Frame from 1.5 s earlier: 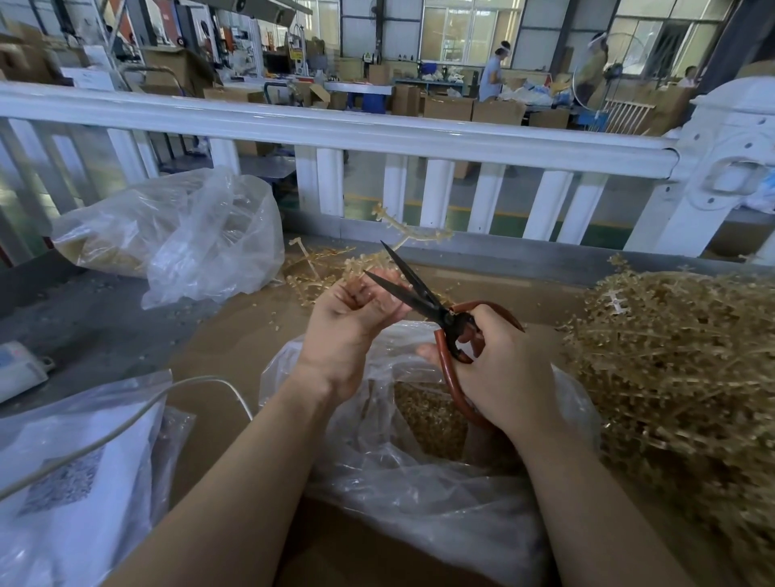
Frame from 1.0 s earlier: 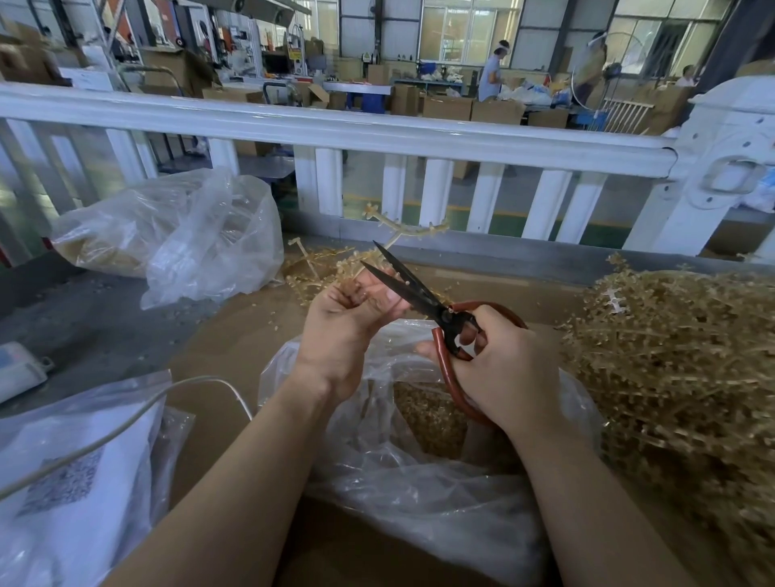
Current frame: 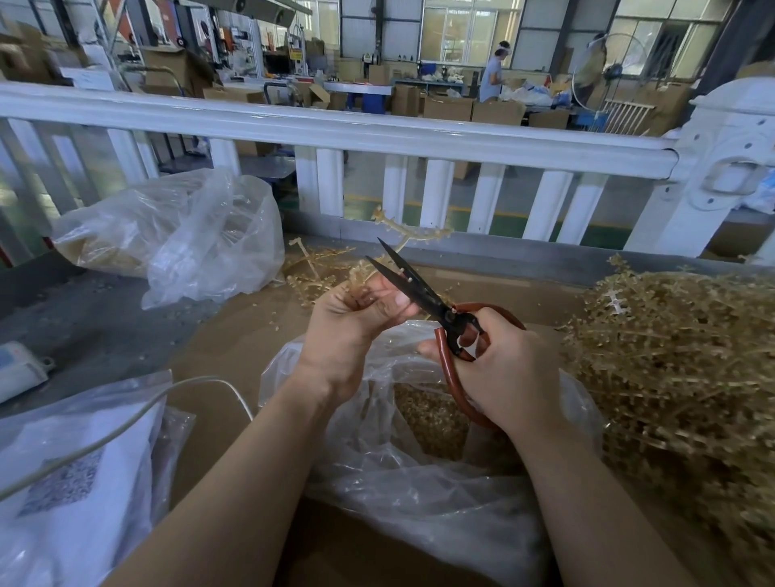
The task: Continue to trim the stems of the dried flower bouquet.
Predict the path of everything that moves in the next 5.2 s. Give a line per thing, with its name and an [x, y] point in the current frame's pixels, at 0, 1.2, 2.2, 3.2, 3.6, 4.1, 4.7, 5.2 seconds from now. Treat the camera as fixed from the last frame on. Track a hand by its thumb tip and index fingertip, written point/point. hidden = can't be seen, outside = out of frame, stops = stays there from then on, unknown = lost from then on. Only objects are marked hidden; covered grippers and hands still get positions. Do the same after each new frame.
dried flower sprig: [394, 252] [398, 264] [397, 265] [398, 266] [401, 270] [401, 273] stops
left hand: [408, 303]/[409, 295] [414, 306]/[413, 305] [412, 308]/[413, 302] [389, 285]/[391, 282] [398, 290]/[401, 286] [391, 298]/[369, 275] [394, 293]/[360, 270] [388, 290]/[356, 269]

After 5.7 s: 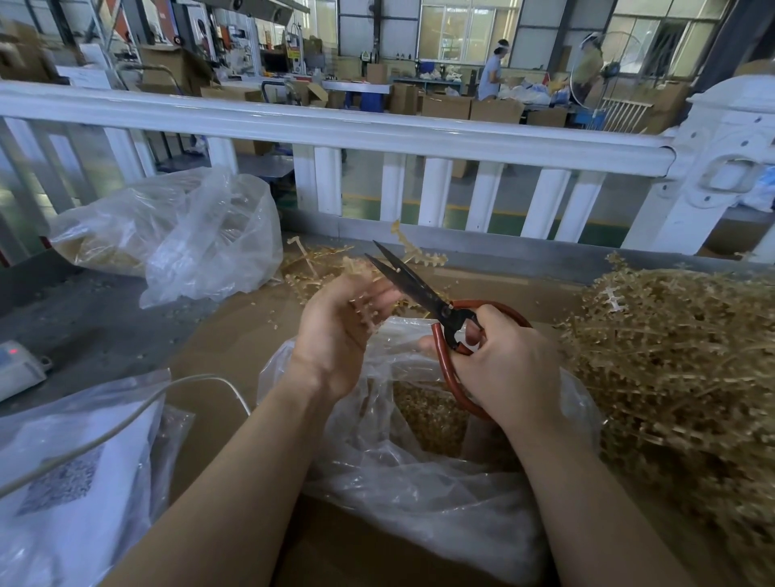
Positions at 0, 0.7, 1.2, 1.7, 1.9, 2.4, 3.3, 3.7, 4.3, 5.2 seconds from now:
dried flower sprig: [397, 269] [394, 278] [394, 277] [394, 280] [403, 281] [408, 291] [413, 295] [411, 305] stops
left hand: [376, 278]/[384, 275] [374, 269]/[390, 265] [384, 274]/[396, 271] [382, 280]/[388, 263] [387, 289]/[374, 257] [380, 300]/[376, 262] [398, 300]/[391, 286] [392, 296]/[403, 303] [396, 295]/[400, 300] [395, 300]/[395, 304]
right hand: [418, 337]/[471, 343] [422, 339]/[461, 345] [422, 341]/[467, 350] [421, 339]/[471, 352] [422, 332]/[469, 341] [420, 340]/[456, 331] [422, 342]/[457, 341] [420, 340]/[463, 344] stops

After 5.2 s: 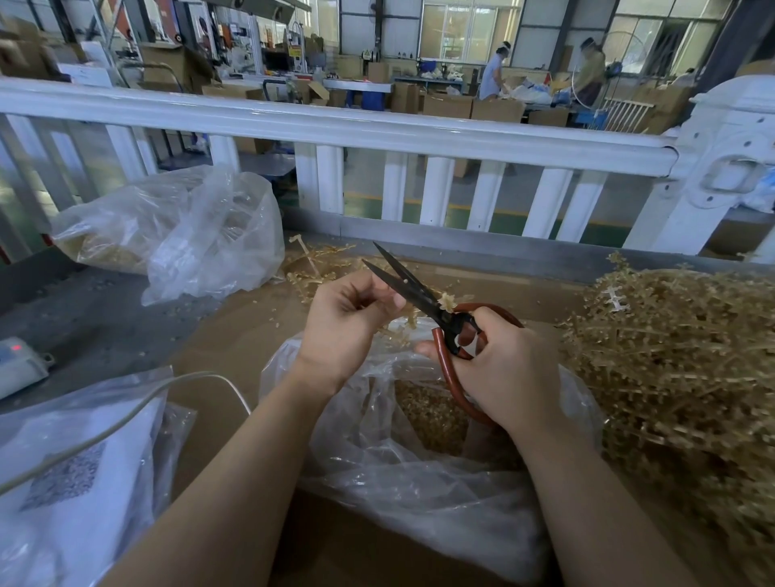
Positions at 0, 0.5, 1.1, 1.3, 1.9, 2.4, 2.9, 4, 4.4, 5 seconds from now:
red-handled scissors: [448, 322] [447, 321] [463, 309] [484, 300] [502, 290] [493, 291] [452, 315] [447, 317] stops
dried flower sprig: [414, 307] [414, 310] [432, 311] [437, 305] [449, 294] [425, 285] [408, 271] stops
left hand: [397, 300]/[396, 303] [401, 300]/[402, 303] [415, 306]/[424, 300] [412, 279]/[426, 302] [427, 309]/[434, 317] [409, 301]/[418, 301] [397, 290]/[400, 274] [402, 294]/[402, 276] [400, 292]/[401, 276] [400, 299]/[401, 296]
right hand: [417, 342]/[463, 347] [419, 340]/[460, 345] [429, 328]/[439, 323] [448, 316]/[454, 321] [459, 304]/[462, 311] [460, 308]/[462, 309] [422, 341]/[450, 323] [418, 340]/[454, 335] [417, 343]/[455, 342] [416, 337]/[461, 337]

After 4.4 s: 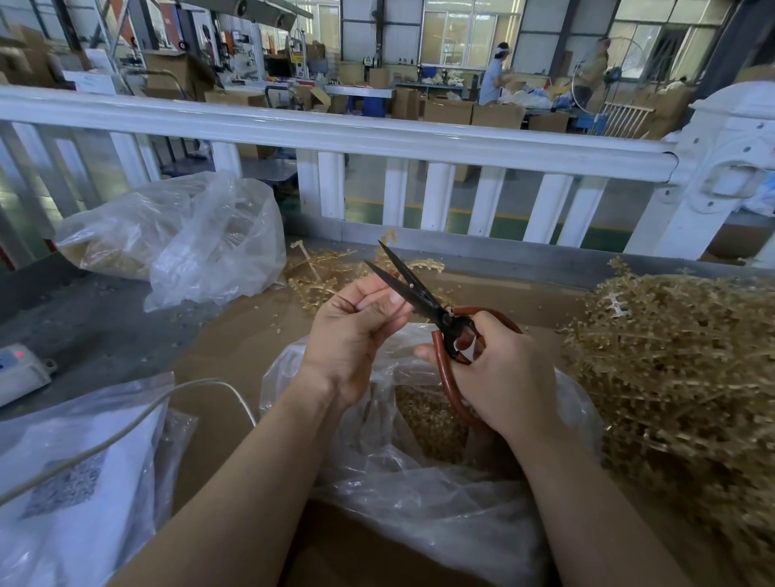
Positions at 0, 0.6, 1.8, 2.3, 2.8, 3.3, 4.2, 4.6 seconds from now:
red-handled scissors: [448, 323] [447, 325] [448, 324] [470, 305] [463, 308] [453, 315] [449, 325] [449, 324]
dried flower sprig: [407, 274] [409, 275] [415, 275] [441, 302] [440, 307] [425, 303] [412, 270] [410, 270]
left hand: [401, 298]/[402, 282] [400, 305]/[402, 302] [405, 299]/[407, 294] [442, 336]/[443, 328] [437, 329]/[442, 327] [426, 322]/[426, 326] [393, 301]/[399, 308] [392, 299]/[404, 305]
right hand: [418, 349]/[456, 348] [416, 344]/[461, 343] [418, 349]/[449, 340] [438, 323]/[444, 327] [436, 331]/[443, 330] [434, 333]/[442, 340] [420, 349]/[453, 329] [419, 351]/[454, 331]

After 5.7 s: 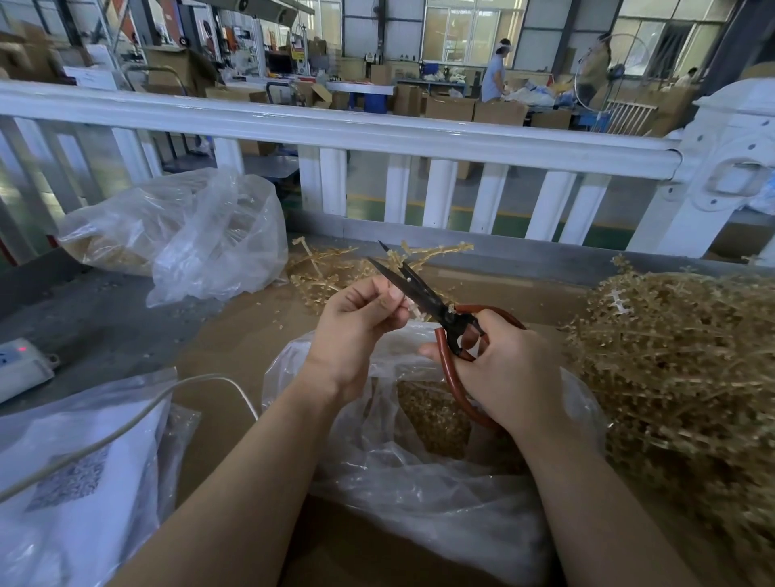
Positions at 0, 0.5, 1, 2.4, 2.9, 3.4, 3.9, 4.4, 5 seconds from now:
red-handled scissors: [451, 321] [449, 321] [450, 321] [436, 334] [474, 304] [467, 302] [471, 302] [478, 300] [450, 315]
dried flower sprig: [419, 269] [429, 279] [394, 264] [391, 242] [441, 283] [454, 283] [446, 275] [455, 278] [435, 292]
left hand: [400, 293]/[402, 303] [392, 290]/[404, 295] [386, 286]/[395, 291] [372, 284]/[377, 280] [416, 303]/[417, 303] [435, 316]/[435, 319] [418, 300]/[430, 308] [416, 292]/[424, 300] [402, 292]/[412, 299]
right hand: [424, 344]/[460, 338] [421, 343]/[457, 327] [419, 343]/[457, 329] [414, 355]/[434, 341] [446, 320]/[451, 330] [438, 325]/[446, 320] [442, 324]/[449, 321] [444, 316]/[452, 322] [418, 339]/[453, 323]

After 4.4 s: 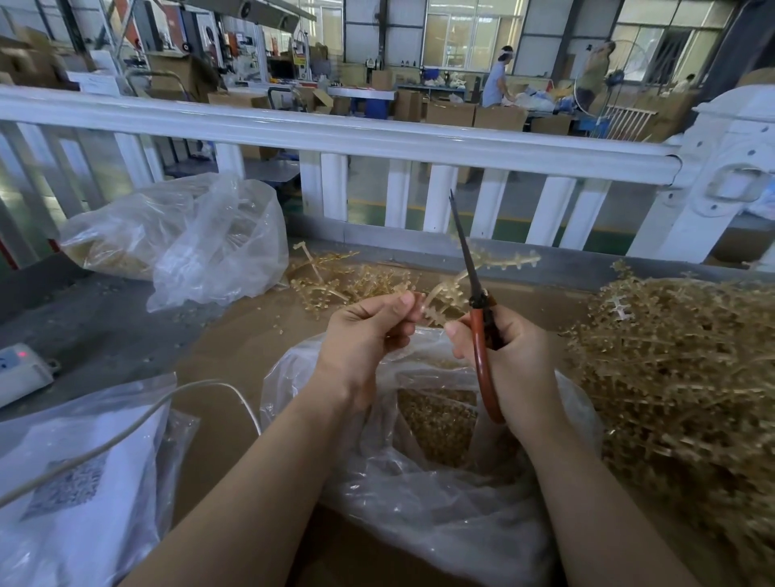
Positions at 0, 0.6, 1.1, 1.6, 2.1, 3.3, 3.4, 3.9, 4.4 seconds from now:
red-handled scissors: [478, 306] [451, 321] [448, 325] stops
dried flower sprig: [455, 284] [436, 298] [425, 302] [425, 302] [428, 303] [435, 309] stops
left hand: [416, 299]/[425, 306] [403, 298]/[412, 305] [397, 301]/[408, 295] [396, 299]/[408, 295] [398, 297]/[406, 297] [407, 296]/[419, 302] [407, 298]/[419, 300] [402, 303]/[418, 301] [400, 295]/[404, 291]
right hand: [445, 322]/[453, 328] [418, 345]/[453, 329] [418, 353]/[457, 332] [417, 349]/[459, 341] [418, 347]/[461, 348] [422, 342]/[464, 346] [420, 344]/[461, 345] [418, 349]/[450, 341] [421, 348]/[458, 352]

